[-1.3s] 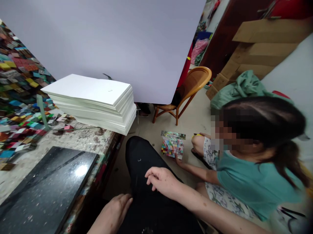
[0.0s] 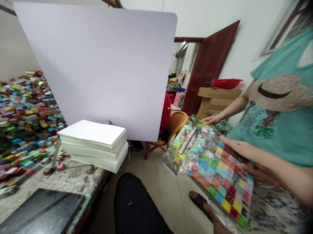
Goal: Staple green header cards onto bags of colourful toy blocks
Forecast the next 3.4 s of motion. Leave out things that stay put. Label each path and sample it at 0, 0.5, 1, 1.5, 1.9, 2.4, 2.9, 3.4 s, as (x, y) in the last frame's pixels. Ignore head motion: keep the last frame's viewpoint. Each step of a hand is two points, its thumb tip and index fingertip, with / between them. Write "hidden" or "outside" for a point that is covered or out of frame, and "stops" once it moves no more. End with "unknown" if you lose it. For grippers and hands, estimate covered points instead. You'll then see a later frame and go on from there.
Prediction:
bag of colourful toy blocks with green header card: (213, 169) (185, 199) (135, 191) (121, 225) (120, 233) (121, 229) (132, 193) outside
right hand: (239, 145)/(231, 145) (186, 155)/(188, 163) (151, 171)/(149, 173) (139, 212)/(137, 201) (145, 202)/(139, 196) (142, 176)/(135, 172) (159, 179)/(156, 174) (176, 218)/(175, 201)

